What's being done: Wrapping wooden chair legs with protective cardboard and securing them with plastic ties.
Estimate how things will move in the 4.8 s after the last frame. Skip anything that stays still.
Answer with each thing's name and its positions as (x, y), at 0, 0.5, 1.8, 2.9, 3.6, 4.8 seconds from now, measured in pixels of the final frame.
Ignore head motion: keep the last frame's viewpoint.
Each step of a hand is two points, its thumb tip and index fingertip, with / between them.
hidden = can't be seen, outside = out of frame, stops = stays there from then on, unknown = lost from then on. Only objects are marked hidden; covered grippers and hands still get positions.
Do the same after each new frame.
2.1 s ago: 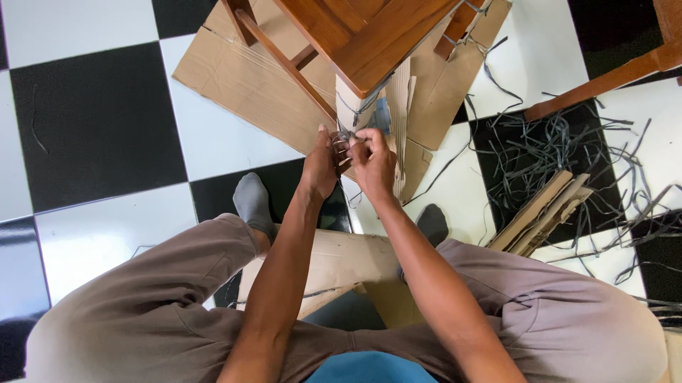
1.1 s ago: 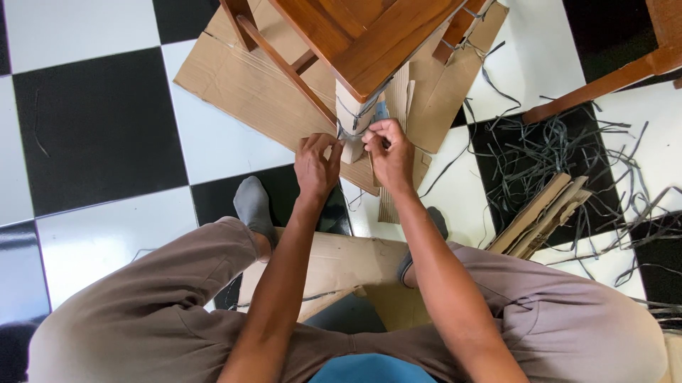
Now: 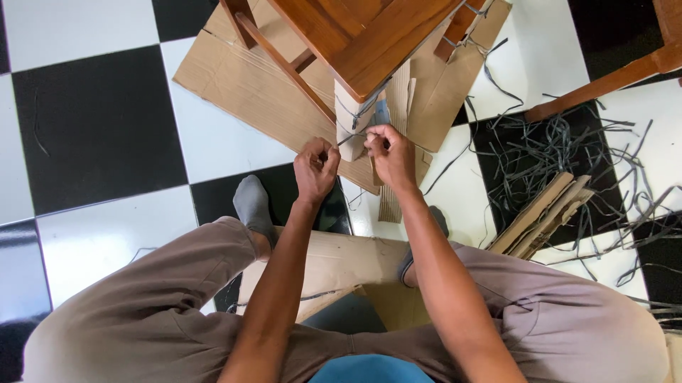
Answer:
left hand: (335, 147)/(333, 162) (340, 139)/(343, 150) (346, 135)/(347, 139) (348, 136)/(351, 141) (351, 142)/(350, 142) (352, 142)/(347, 142)
right hand: (371, 137)/(366, 133) (364, 143)/(360, 137) (356, 143)/(355, 144) (354, 145)/(356, 145) (355, 143)/(359, 146) (354, 147)/(350, 144)

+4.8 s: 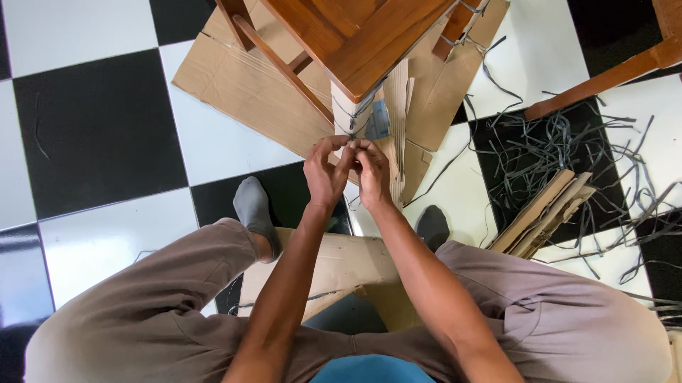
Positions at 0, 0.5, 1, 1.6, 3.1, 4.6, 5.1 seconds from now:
dark gray plastic tie: (443, 168) (443, 168) (443, 168) (443, 168) (448, 155) (373, 159) (369, 144)
left hand: (352, 144)/(347, 144) (347, 135)/(346, 135) (346, 129)/(345, 130) (348, 130)/(346, 129) (352, 207)/(353, 206) (352, 181)/(352, 179) (339, 160)/(339, 156)
right hand: (355, 149)/(351, 145) (344, 151)/(346, 147) (346, 150)/(348, 152) (345, 160)/(344, 163) (410, 186)/(419, 178) (370, 154)/(367, 150) (386, 140)/(385, 134)

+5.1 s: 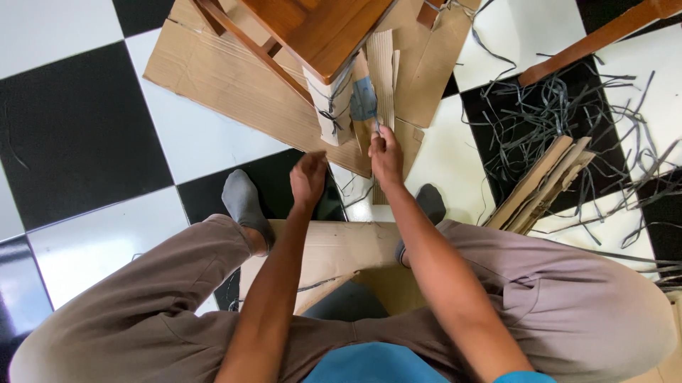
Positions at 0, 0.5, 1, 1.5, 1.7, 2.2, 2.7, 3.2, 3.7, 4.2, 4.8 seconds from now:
dark gray plastic tie: (353, 141) (336, 120) (333, 139) (338, 154) (337, 158) (336, 163) (337, 160) (339, 158) (339, 164) (335, 155) (332, 155)
left hand: (325, 160)/(326, 155) (315, 116)/(324, 97) (313, 138)/(313, 136) (329, 155)/(329, 158) (333, 159)/(333, 162) (339, 160)/(338, 163) (342, 163)/(338, 164) (346, 168)/(344, 166) (340, 172)/(338, 170) (327, 150)/(335, 155) (316, 146)/(333, 153)
right hand: (373, 135)/(371, 128) (357, 115)/(350, 112) (358, 131)/(355, 128) (354, 160)/(354, 158) (350, 166)/(347, 167) (340, 174)/(338, 173) (353, 169)/(348, 167) (339, 159)/(342, 154) (349, 161)/(336, 155) (342, 160)/(339, 157) (342, 157)/(341, 155)

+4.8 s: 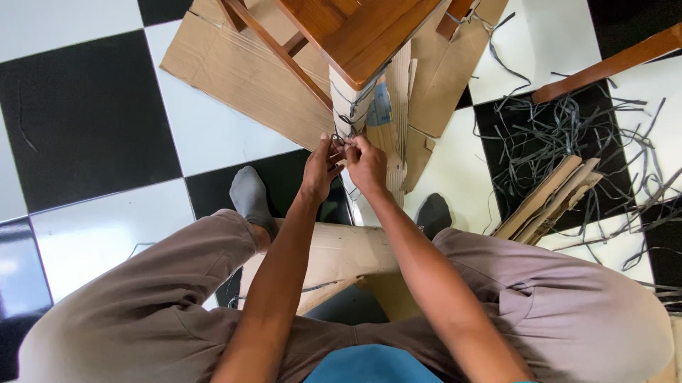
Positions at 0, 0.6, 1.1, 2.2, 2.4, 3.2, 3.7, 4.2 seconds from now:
left hand: (324, 134)/(341, 143) (340, 151)/(337, 151) (333, 148)/(330, 152) (339, 155)/(344, 151) (343, 156)/(347, 152) (341, 139)/(343, 139) (340, 137)/(341, 138) (343, 144)/(347, 142)
right hand: (350, 146)/(349, 144) (350, 150)/(347, 143) (361, 138)/(366, 138) (351, 146)/(350, 137) (352, 147)/(348, 138) (348, 146)/(345, 144) (348, 142)/(352, 143) (351, 141)/(349, 132)

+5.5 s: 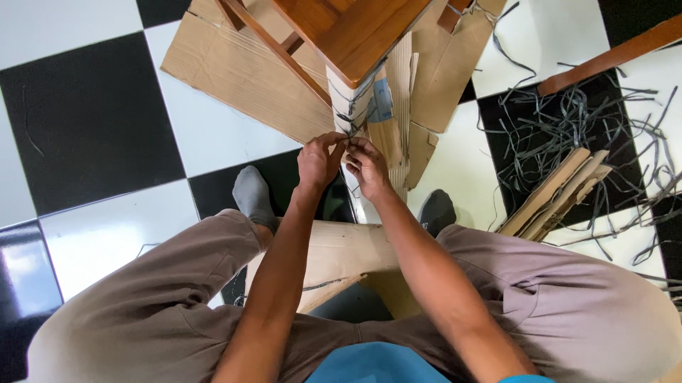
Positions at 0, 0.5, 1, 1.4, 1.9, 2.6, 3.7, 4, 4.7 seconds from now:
dark gray plastic tie: (350, 136) (346, 134) (344, 134) (345, 136) (344, 134) (345, 136) (335, 129) stops
left hand: (345, 144)/(346, 140) (336, 139)/(337, 136) (336, 131)/(339, 130) (340, 133)/(342, 131) (347, 136)/(341, 134) (342, 130)/(344, 129) (359, 184)/(357, 182) (378, 199)/(377, 196) (374, 204)/(376, 203)
right hand: (350, 148)/(351, 142) (345, 150)/(348, 143) (346, 148)/(352, 144) (341, 149)/(344, 147) (339, 161)/(339, 160) (342, 160)/(342, 161) (391, 178)/(389, 175) (444, 179)/(445, 177) (477, 176)/(484, 169)

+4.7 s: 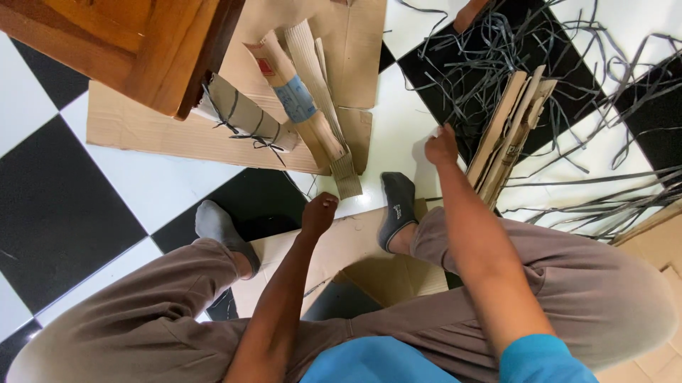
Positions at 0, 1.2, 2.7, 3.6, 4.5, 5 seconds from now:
dark gray plastic tie: (445, 121) (294, 190) (252, 135) (277, 141) (283, 166) (278, 169)
left hand: (335, 202)/(337, 200) (283, 186)/(285, 187) (246, 146)/(242, 130) (251, 158)/(250, 163) (281, 181)/(282, 182) (285, 177)/(284, 179)
right hand: (432, 136)/(438, 127) (298, 200)/(292, 188) (286, 125)/(290, 129) (290, 149)/(286, 144) (290, 187)/(289, 187) (290, 183)/(292, 177)

